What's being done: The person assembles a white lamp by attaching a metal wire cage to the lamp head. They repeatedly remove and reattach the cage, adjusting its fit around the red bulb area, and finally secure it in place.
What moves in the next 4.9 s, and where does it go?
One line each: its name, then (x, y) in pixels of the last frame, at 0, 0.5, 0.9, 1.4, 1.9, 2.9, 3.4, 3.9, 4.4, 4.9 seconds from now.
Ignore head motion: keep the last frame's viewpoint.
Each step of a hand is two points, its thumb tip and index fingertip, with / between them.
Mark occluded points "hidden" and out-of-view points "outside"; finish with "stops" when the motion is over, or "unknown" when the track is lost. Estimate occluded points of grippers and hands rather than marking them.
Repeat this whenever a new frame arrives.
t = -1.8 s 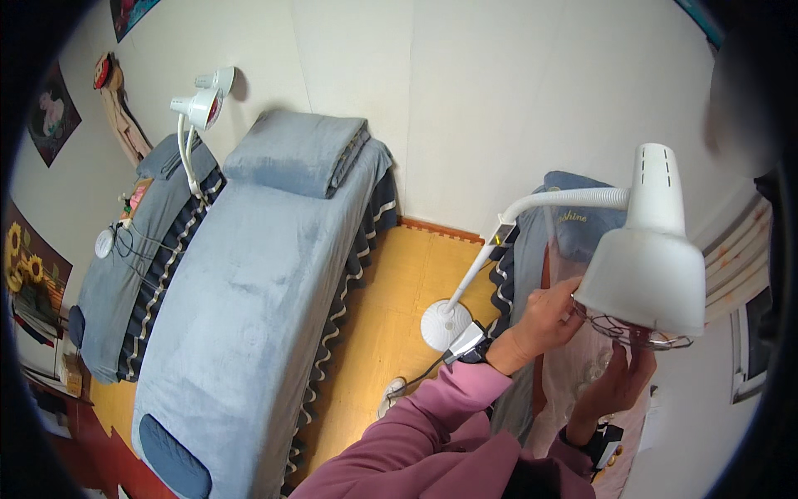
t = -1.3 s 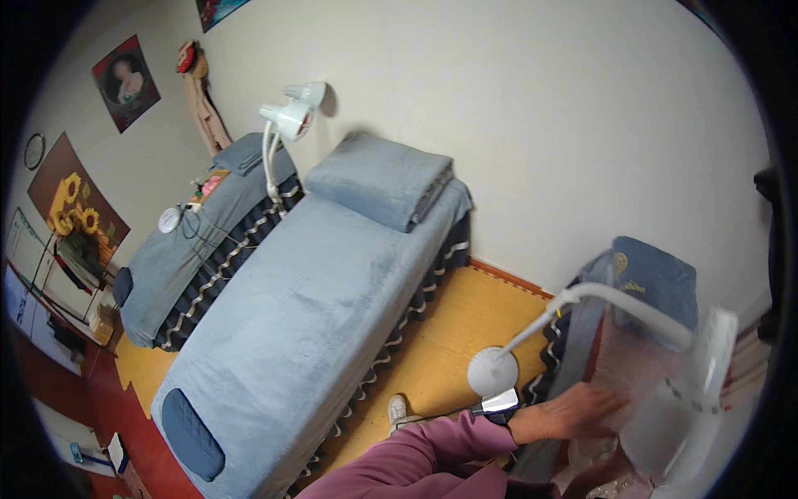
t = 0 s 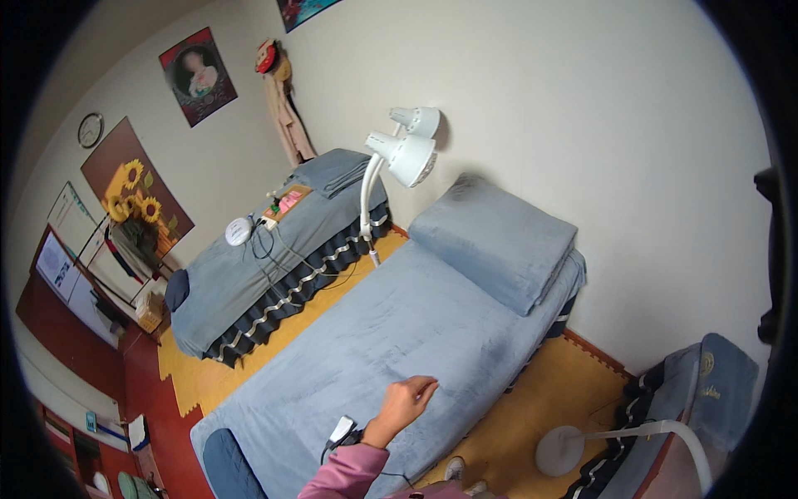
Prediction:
left hand: (436, 386)/(434, 383) (330, 496)/(327, 494) outside outside outside (118, 423)/(119, 423) (118, 354)/(118, 353) (125, 307)/(125, 306) (149, 254)/(149, 253) (171, 212)/(171, 212)
right hand: outside (585, 453)/(594, 440) (461, 490)/(466, 481) outside outside (185, 420)/(190, 419) (174, 362)/(175, 362) (177, 290)/(180, 292) (173, 250)/(179, 248) (191, 221)/(197, 222)

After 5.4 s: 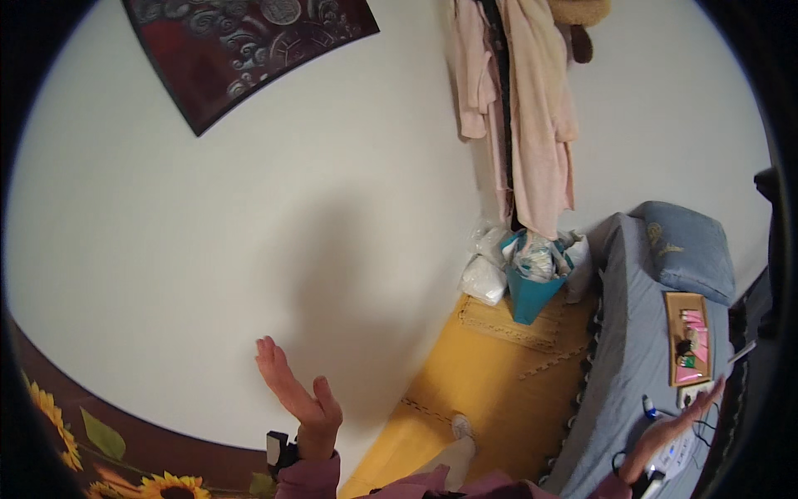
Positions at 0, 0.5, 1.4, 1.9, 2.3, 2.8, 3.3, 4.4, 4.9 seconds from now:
left hand: (319, 374)/(274, 346) (295, 333)/(254, 317) (311, 329)/(275, 311) (328, 494)/outside outside unknown
right hand: (698, 409)/(722, 386) (444, 190)/(483, 159) (385, 180)/(383, 169) (338, 186)/(337, 171) (313, 349)/(316, 361) outside unknown

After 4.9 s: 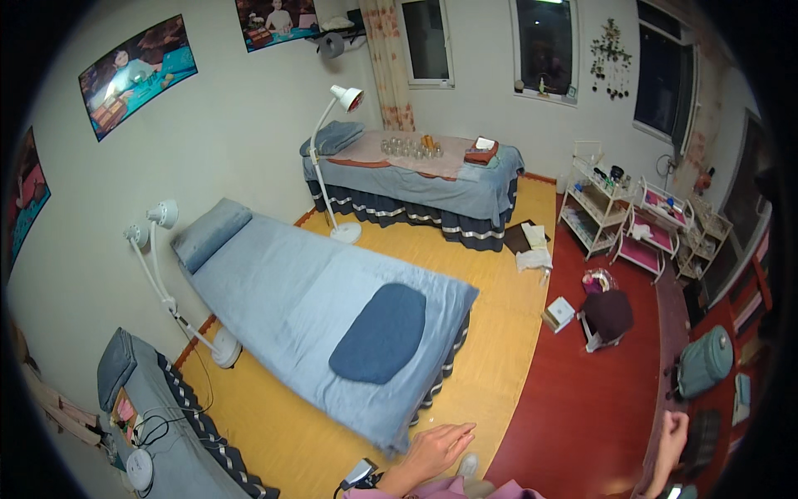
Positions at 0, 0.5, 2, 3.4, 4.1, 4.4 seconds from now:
left hand: (465, 436)/(466, 425) (456, 268)/(452, 264) unknown
right hand: (668, 415)/(669, 421) (548, 210)/(551, 204) (432, 90)/(432, 89) (399, 104)/(398, 105) (403, 107)/(402, 108) (401, 110)/(401, 111)

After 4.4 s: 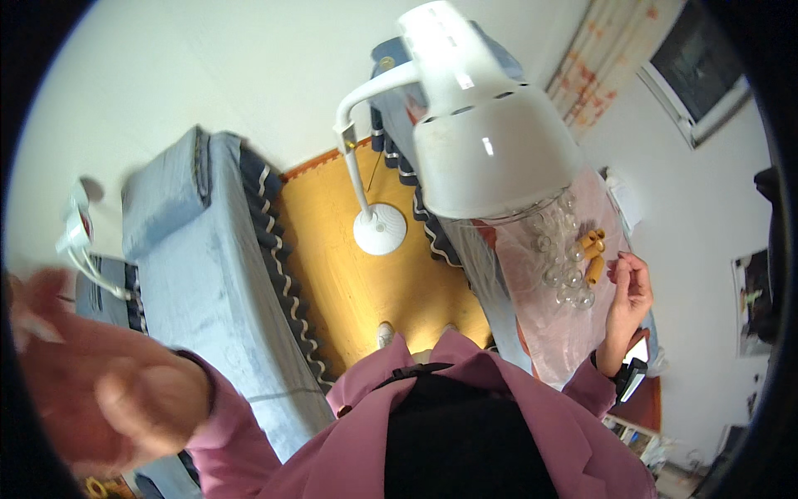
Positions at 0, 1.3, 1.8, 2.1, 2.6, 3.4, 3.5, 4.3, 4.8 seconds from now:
white gooseneck floor lamp: (489, 137) (489, 137) (485, 138) (487, 126) (494, 99) (334, 92) (322, 87) (398, 147) (453, 150)
metal wire cage: (511, 218) (511, 218) (508, 200) (502, 189) (507, 162) (352, 140) (337, 135) (410, 226) (442, 222)
left hand: (155, 379)/(109, 364) (331, 334)/(323, 319) (420, 213)/(405, 180) (441, 196)/(420, 163) (457, 166)/(431, 134) (295, 187)/(288, 171) (279, 188)/(270, 172) (381, 281)/(347, 192) (435, 226)/(458, 167)
right hand: (620, 264)/(618, 257) (547, 187)/(552, 151) (542, 141)/(541, 107) (579, 136)/(549, 104) (602, 113)/(562, 84) (400, 135)/(401, 102) (395, 130)/(392, 99) (412, 182)/(413, 160) (422, 204)/(440, 193)

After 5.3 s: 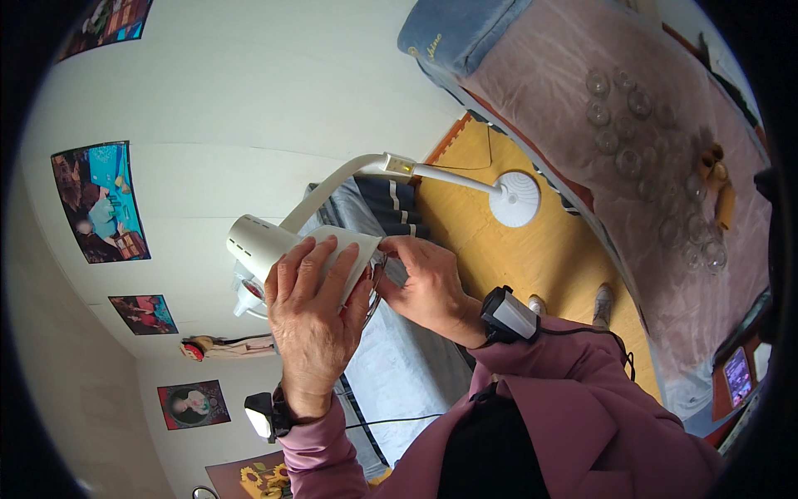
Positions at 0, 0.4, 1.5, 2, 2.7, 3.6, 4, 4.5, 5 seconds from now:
white gooseneck floor lamp: (318, 264) (313, 265) (314, 259) (295, 265) (283, 267) (300, 267) (309, 266) (317, 269) (324, 262)
metal wire cage: (373, 287) (370, 289) (362, 284) (328, 292) (315, 297) (327, 302) (343, 303) (355, 302) (360, 306)
left hand: (366, 285)/(349, 251) (347, 281)/(342, 249) (350, 308)/(334, 240) (301, 316)/(287, 258) (291, 310)/(267, 266) (292, 314)/(282, 275) (311, 312)/(293, 267) (342, 316)/(306, 257) (367, 321)/(335, 245)
right hand: (374, 271)/(384, 248) (378, 267)/(379, 234) (379, 265)/(371, 218) (351, 262)/(349, 242) (340, 268)/(340, 247) (343, 263)/(345, 270) (363, 263)/(361, 250) (374, 259)/(369, 252) (380, 262)/(374, 254)

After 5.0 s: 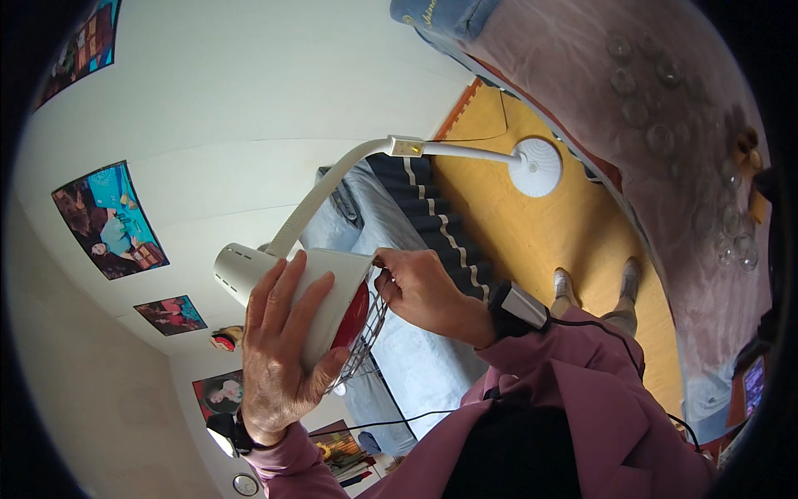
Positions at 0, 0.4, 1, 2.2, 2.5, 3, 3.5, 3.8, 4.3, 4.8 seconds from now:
white gooseneck floor lamp: (314, 297) (317, 313) (313, 314) (303, 320) (302, 336) (310, 319) (310, 316) (310, 316) (309, 308) (312, 300)
metal wire cage: (363, 331) (364, 345) (371, 349) (382, 339) (372, 342) (367, 346) (395, 344) (378, 346) (376, 339) (375, 323)
left hand: (364, 361)/(323, 281) (361, 312)/(368, 264) (351, 301)/(363, 256) (362, 308)/(333, 264) (351, 325)/(315, 299) (388, 372)/(296, 371) (388, 363)/(352, 369) (362, 366)/(352, 367) (354, 369)/(346, 363) (349, 364)/(332, 352)
right hand: (383, 276)/(376, 268) (375, 288)/(376, 277) (392, 291)/(383, 278) (400, 269)/(413, 272) (393, 274)/(400, 275) (387, 266)/(395, 265) (401, 266)/(412, 267) (388, 278)/(404, 286) (399, 263)/(399, 246) (398, 254)/(398, 234)

